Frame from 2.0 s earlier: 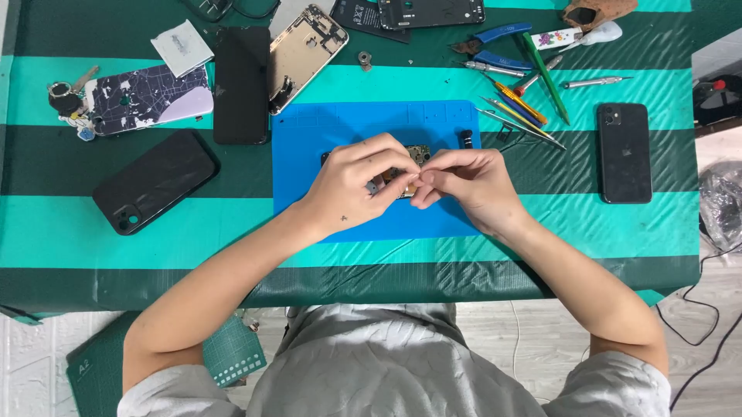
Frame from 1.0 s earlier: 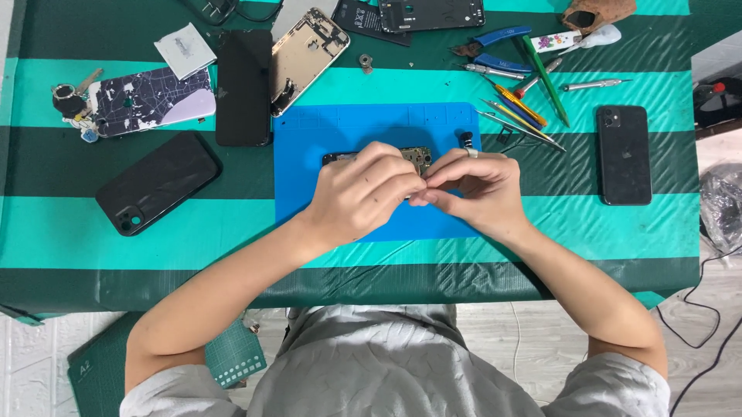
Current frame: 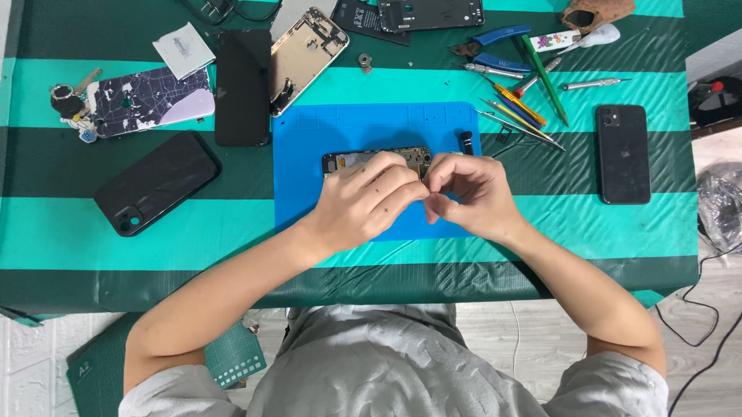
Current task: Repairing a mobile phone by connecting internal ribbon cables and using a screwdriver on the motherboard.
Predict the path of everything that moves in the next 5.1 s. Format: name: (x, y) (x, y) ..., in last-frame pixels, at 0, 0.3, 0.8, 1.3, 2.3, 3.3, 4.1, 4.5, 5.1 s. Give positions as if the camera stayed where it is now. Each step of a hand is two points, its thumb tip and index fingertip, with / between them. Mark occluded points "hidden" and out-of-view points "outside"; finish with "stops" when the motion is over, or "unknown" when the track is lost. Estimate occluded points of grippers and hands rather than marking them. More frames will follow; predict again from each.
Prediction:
left hand: (422, 186)/(420, 190) (422, 188)/(420, 189) (425, 190)/(431, 192) (426, 189)/(437, 191) (432, 198)/(443, 194) (439, 208)/(441, 195) (433, 194)/(431, 190) (436, 203)/(432, 192) (435, 200)/(431, 196)
right hand: (425, 199)/(429, 200) (427, 197)/(430, 198) (439, 198)/(443, 204) (439, 197)/(443, 199) (442, 198)/(444, 199) (432, 201)/(437, 200) (425, 193)/(431, 193) stops

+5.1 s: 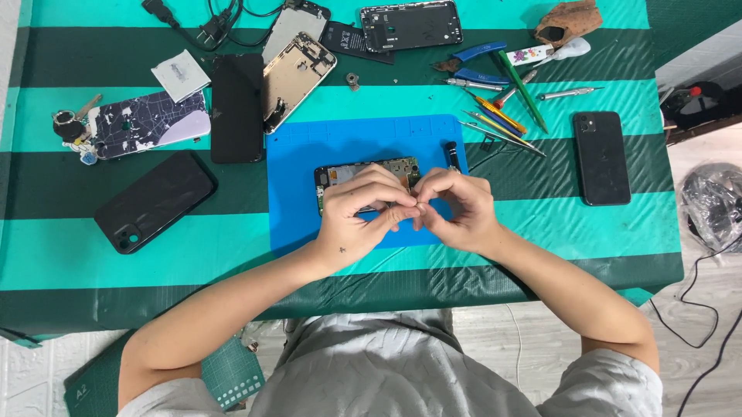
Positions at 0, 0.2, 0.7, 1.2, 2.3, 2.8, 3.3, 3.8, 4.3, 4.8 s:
left hand: (420, 207)/(417, 203) (420, 206)/(420, 201) (423, 210)/(424, 203) (422, 214)/(422, 210) (424, 218)/(426, 212) (420, 212)/(422, 215) (422, 214)/(423, 220) stops
right hand: (413, 202)/(418, 207) (415, 204)/(419, 206) (417, 205)/(425, 205) (419, 207)/(427, 213) (423, 207)/(431, 214) (420, 210)/(428, 214) (421, 214)/(429, 220) (421, 220)/(427, 222) stops

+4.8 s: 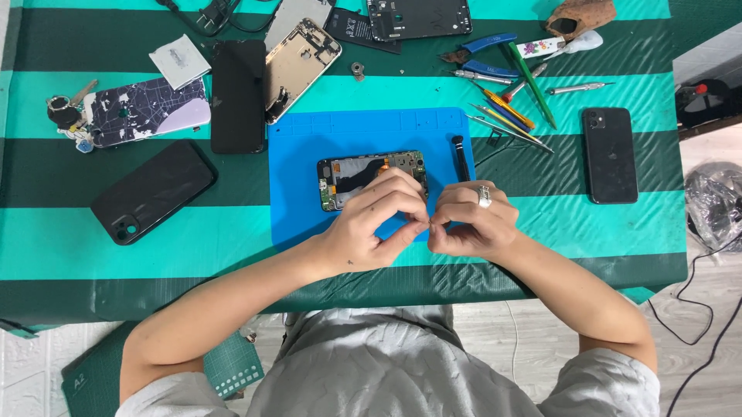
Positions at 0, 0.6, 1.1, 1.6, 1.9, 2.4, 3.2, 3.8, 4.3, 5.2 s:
left hand: (428, 217)/(431, 221) (431, 215)/(430, 217) (436, 224)/(433, 222) (434, 215)/(433, 215) (433, 215)/(432, 215) (432, 212)/(431, 212) (422, 202)/(423, 202) (416, 198)/(418, 202) (419, 198)/(422, 205) (415, 214)/(409, 216)
right hand: (426, 212)/(434, 221) (429, 206)/(438, 219) (430, 218)/(441, 224) (432, 202)/(441, 215) (431, 209)/(441, 215) (428, 204)/(442, 213) (426, 207)/(430, 211) (422, 204)/(420, 213) (422, 204)/(421, 214) (423, 213)/(423, 223)

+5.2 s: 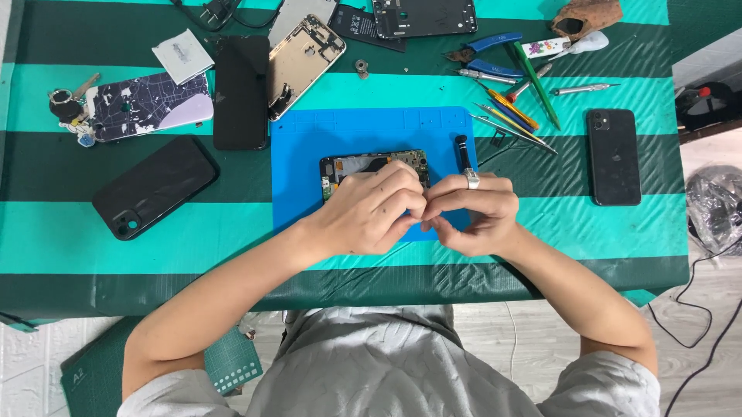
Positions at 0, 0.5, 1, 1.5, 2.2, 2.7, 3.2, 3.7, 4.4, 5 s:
black precision screwdriver: (465, 160) (465, 160) (465, 160) (465, 160) (442, 165) (390, 172) (378, 171) (378, 170) (439, 148) (436, 149)
left hand: (419, 213)/(413, 215) (424, 204)/(428, 210) (432, 205)/(431, 210) (398, 144)/(401, 153) (357, 208)/(359, 203) (356, 210)/(352, 189) (357, 212)/(353, 192) (356, 210)/(352, 191) (406, 196)/(400, 181) (411, 175)/(397, 186)
right hand: (427, 212)/(426, 222) (433, 210)/(431, 216) (438, 205)/(430, 218) (451, 155)/(439, 163) (463, 173)/(451, 123) (415, 175)/(431, 143) (405, 175)/(422, 144) (407, 175)/(423, 142) (471, 144)/(510, 115) (471, 141)/(506, 115)

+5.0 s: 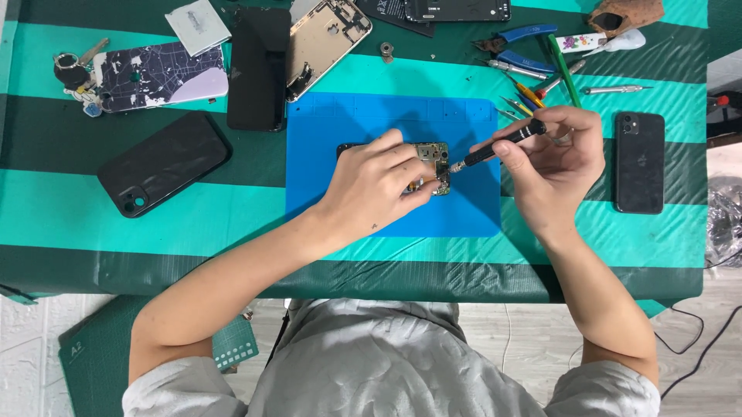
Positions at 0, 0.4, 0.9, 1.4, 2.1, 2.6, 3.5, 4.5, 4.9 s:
black precision screwdriver: (493, 148) (493, 149) (495, 148) (496, 151) (473, 170) (474, 172) (471, 178) (486, 171) (486, 173)
left hand: (438, 170)/(423, 181) (434, 165)/(422, 184) (432, 163)/(419, 187) (442, 174)/(428, 184) (437, 182)/(426, 189) (436, 183)/(429, 188) (440, 214)/(441, 190) (433, 195)/(447, 172) (436, 196)/(445, 170)
right hand: (503, 138)/(543, 113) (503, 141)/(543, 114) (505, 139)/(549, 114) (473, 181)/(555, 124) (453, 183)/(509, 134) (458, 185)/(501, 142) (455, 188)/(480, 154) (467, 183)/(514, 144) (465, 187)/(507, 147)

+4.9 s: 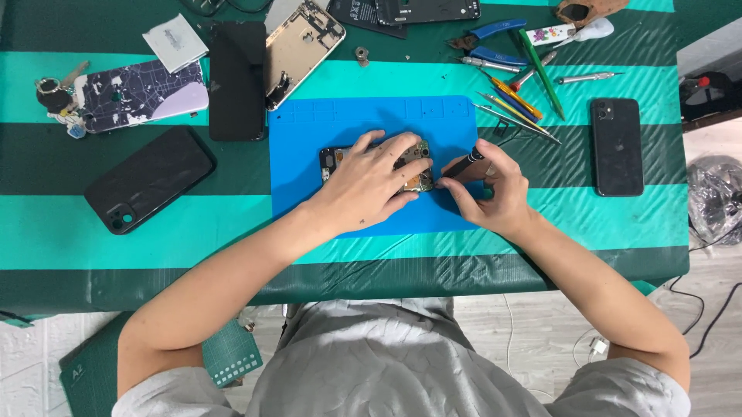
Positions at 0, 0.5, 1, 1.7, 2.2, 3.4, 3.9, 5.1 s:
black precision screwdriver: (458, 167) (454, 175) (451, 174) (452, 181) (450, 179) (450, 177) (450, 179) (458, 182)
left hand: (417, 193)/(425, 167) (414, 196)/(422, 167) (414, 194)/(423, 165) (417, 195)/(425, 165) (418, 197)/(424, 162) (419, 199)/(421, 163) (420, 197)/(422, 163) (413, 195)/(410, 141)
right hand: (446, 182)/(481, 140) (440, 187)/(463, 159) (450, 183)/(467, 155) (436, 194)/(462, 169) (440, 183)/(452, 164) (437, 194)/(454, 169) (436, 182)/(460, 165) (437, 182)/(462, 170)

